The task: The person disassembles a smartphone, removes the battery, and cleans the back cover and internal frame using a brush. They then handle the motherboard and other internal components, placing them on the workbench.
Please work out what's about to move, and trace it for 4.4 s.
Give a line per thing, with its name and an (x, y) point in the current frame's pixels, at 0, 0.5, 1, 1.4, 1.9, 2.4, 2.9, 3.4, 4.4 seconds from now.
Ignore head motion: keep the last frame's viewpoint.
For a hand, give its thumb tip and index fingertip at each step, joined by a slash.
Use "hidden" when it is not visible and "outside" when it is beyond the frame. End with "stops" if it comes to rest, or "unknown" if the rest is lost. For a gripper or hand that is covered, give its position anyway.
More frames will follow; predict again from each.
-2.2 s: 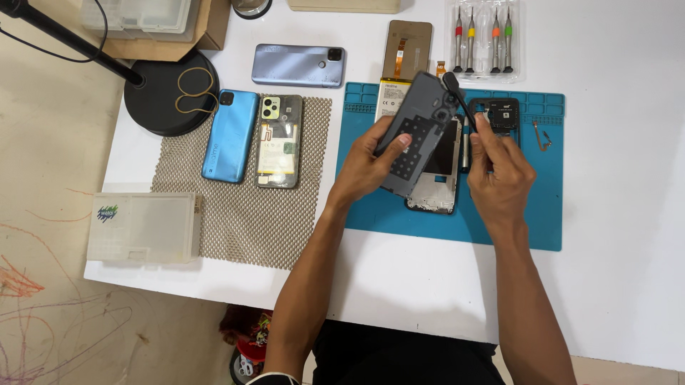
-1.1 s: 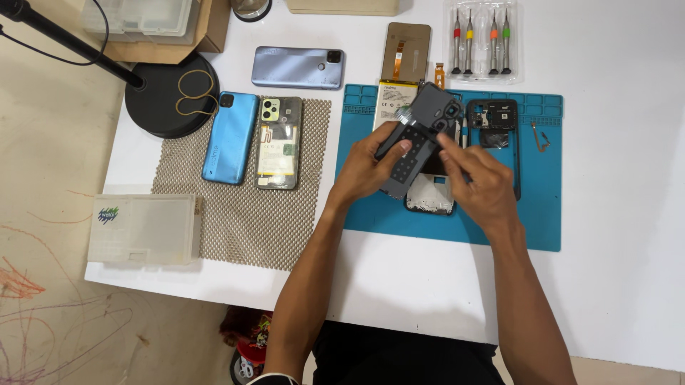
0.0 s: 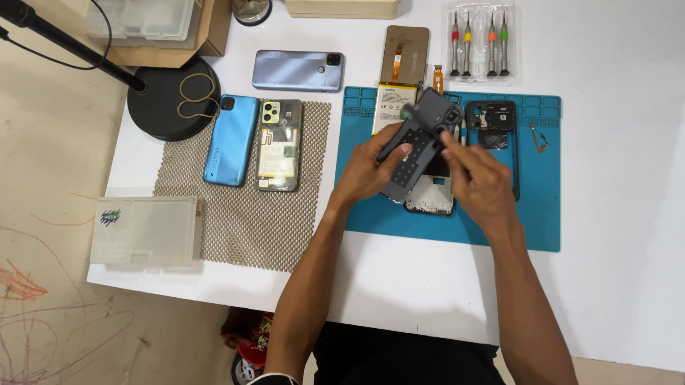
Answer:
dark gray phone back cover: (418, 145) (422, 152) (421, 153) (417, 144) (407, 138) (409, 136) (404, 134) (415, 118) (416, 119)
black toothbrush with white bristles: (443, 138) (463, 126) (466, 127) (440, 148) (434, 155) (435, 152) (447, 145) (469, 130) (474, 124)
left hand: (411, 148)/(412, 126) (415, 153)/(417, 131) (415, 153)/(416, 132) (408, 148)/(409, 140) (399, 142)/(402, 119) (403, 141)/(404, 119) (396, 144)/(394, 111) (411, 160)/(400, 106) (415, 166)/(392, 107)
right hand: (444, 156)/(441, 135) (460, 143)/(464, 123) (463, 143)/(466, 124) (441, 163)/(437, 145) (433, 169)/(431, 150) (436, 166)/(432, 150) (428, 160)/(437, 158) (447, 150)/(443, 150) (446, 154)/(442, 153)

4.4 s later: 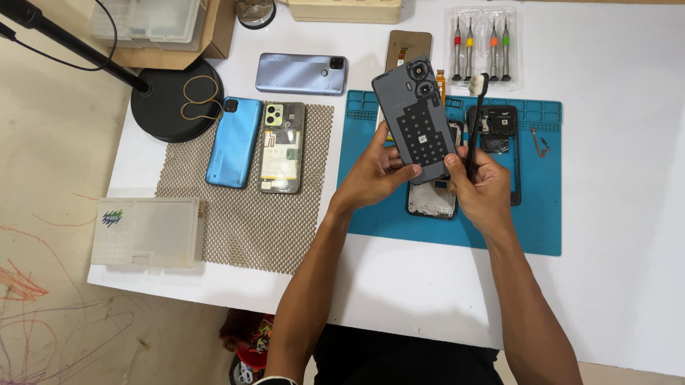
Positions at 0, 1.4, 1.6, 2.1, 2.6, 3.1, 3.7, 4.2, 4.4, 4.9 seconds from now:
dark gray phone back cover: (417, 121) (403, 133) (402, 137) (417, 121) (406, 141) (428, 150) (421, 130) (430, 130) stops
black toothbrush with white bristles: (475, 126) (462, 135) (461, 136) (473, 127) (472, 139) (498, 124) (424, 151) (409, 158) (421, 152) (413, 158)
left hand: (417, 168)/(394, 109) (411, 142)/(402, 124) (411, 147)/(398, 125) (417, 149)/(404, 118) (397, 133)/(382, 115) (403, 153)/(406, 130) (397, 139)/(397, 115) (404, 140)/(407, 128) stops
right hand: (448, 156)/(444, 155) (439, 160)/(440, 154) (437, 162)/(437, 157) (444, 158)/(446, 151) (448, 156)/(448, 150) (473, 144)/(485, 132) (425, 169)/(421, 148) (414, 178)/(406, 156) (426, 172)/(419, 150) (419, 177)/(411, 156)

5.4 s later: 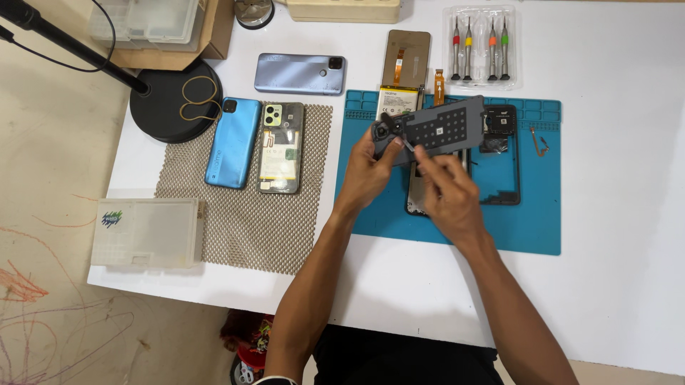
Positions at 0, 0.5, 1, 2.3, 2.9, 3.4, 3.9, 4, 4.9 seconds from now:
dark gray phone back cover: (427, 130) (409, 117) (414, 119) (423, 123) (431, 125) (427, 122) (427, 125) (429, 123) (438, 152)
black toothbrush with white bristles: (417, 153) (464, 128) (414, 152) (434, 147) (429, 152) (432, 156) (429, 155) (438, 153) (514, 121)
left hand: (402, 138)/(406, 124) (383, 129)/(381, 107) (387, 133)/(386, 111) (397, 141)/(393, 115) (405, 149)/(401, 117) (405, 148)/(401, 115) (406, 146)/(404, 115) (403, 147)/(402, 115) (422, 171)/(418, 151)
right hand: (421, 172)/(414, 148) (471, 151)/(466, 124) (418, 174)/(413, 152) (440, 164)/(434, 143) (436, 168)/(430, 147) (440, 170)/(432, 151) (439, 171)/(433, 154) (444, 163)/(441, 148) (483, 138)/(488, 132)

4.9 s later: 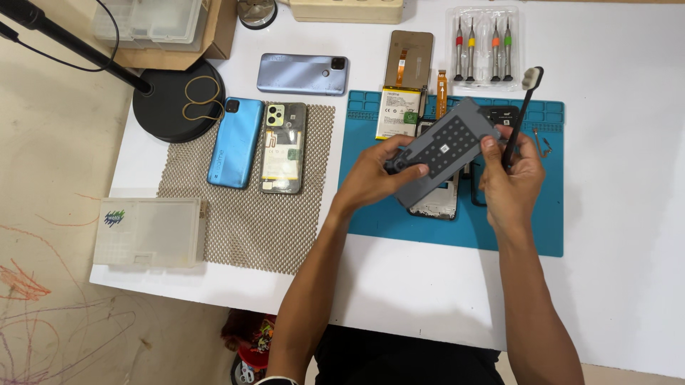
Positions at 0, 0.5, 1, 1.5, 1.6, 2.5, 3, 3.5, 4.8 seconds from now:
dark gray phone back cover: (441, 152) (430, 144) (432, 154) (438, 177) (438, 177) (436, 176) (438, 179) (428, 173) (434, 155)
black toothbrush with white bristles: (518, 121) (473, 130) (478, 133) (474, 137) (474, 137) (471, 144) (470, 144) (459, 143) (445, 155)
left hand: (425, 171)/(421, 151) (416, 147)/(418, 145) (420, 152)/(420, 138) (409, 140)/(416, 121) (403, 139)/(414, 122) (399, 140)/(408, 140) (403, 139)/(409, 144) (417, 146)/(419, 130) (406, 140)/(404, 110)
right hand: (487, 138)/(492, 132) (453, 151)/(455, 146) (463, 150)/(459, 154) (459, 151)/(454, 153) (458, 151)/(455, 153) (457, 154)/(457, 149) (457, 155)/(458, 149) (450, 156)/(461, 136) (450, 161)/(445, 159)

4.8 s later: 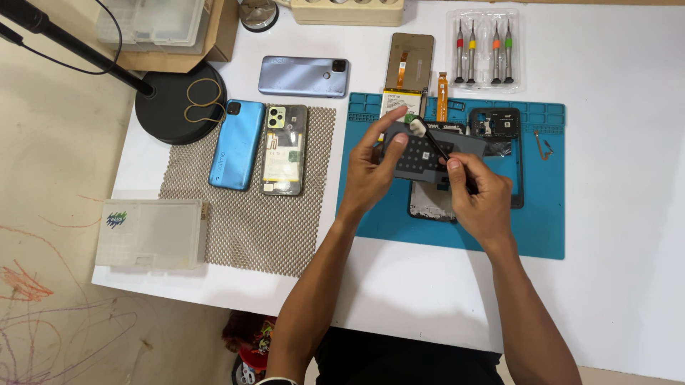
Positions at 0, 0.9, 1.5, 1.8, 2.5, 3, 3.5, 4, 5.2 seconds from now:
dark gray phone back cover: (433, 156) (437, 143) (453, 136) (441, 131) (442, 119) (446, 149) (432, 174) (425, 189) (431, 194)
black toothbrush with white bristles: (445, 156) (443, 154) (438, 149) (459, 143) (491, 129) (518, 128) (490, 139) (477, 143) (483, 148)
left hand: (405, 142)/(404, 112) (401, 136)/(399, 107) (405, 141)/(402, 108) (404, 140)/(402, 108) (396, 137)/(388, 102) (425, 169)/(425, 139) (439, 185)/(439, 169) (436, 167)/(438, 157) (444, 172)/(446, 162)
right hand: (450, 162)/(445, 161) (443, 163)/(445, 151) (436, 165)/(439, 147) (456, 155)/(461, 139) (486, 142)/(496, 135) (481, 145)/(494, 136) (466, 153)/(461, 155) (460, 158)/(458, 153) (466, 156)/(459, 159)

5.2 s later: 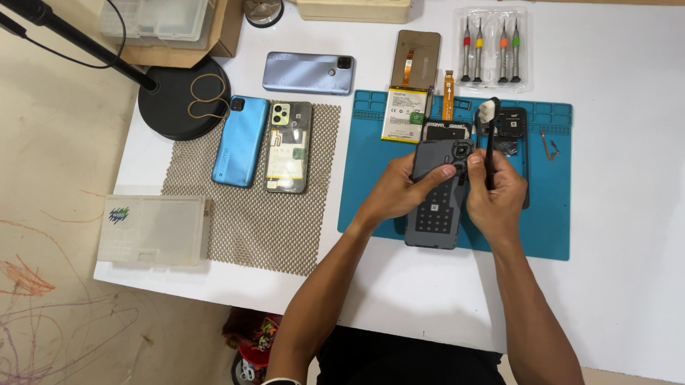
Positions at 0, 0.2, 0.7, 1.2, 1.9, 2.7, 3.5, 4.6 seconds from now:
dark gray phone back cover: (437, 194) (437, 194) (433, 191) (429, 185) (421, 176) (421, 178) (425, 179) (408, 165)
black toothbrush with white bristles: (490, 148) (493, 146) (495, 137) (489, 138) (459, 149) (432, 166) (452, 157) (459, 152)
left hand: (450, 172)/(453, 161) (452, 172)/(454, 161) (445, 167)/(449, 159) (437, 161)/(440, 133) (422, 149)/(424, 118) (426, 154)/(429, 131) (432, 158)/(434, 155) (390, 129)/(410, 134)
right hand: (473, 155)/(465, 159) (474, 155)/(466, 161) (470, 158)/(466, 155) (496, 148)/(477, 142) (463, 162)/(460, 145) (437, 178)/(431, 161) (453, 162)/(454, 150) (459, 158)/(463, 148)

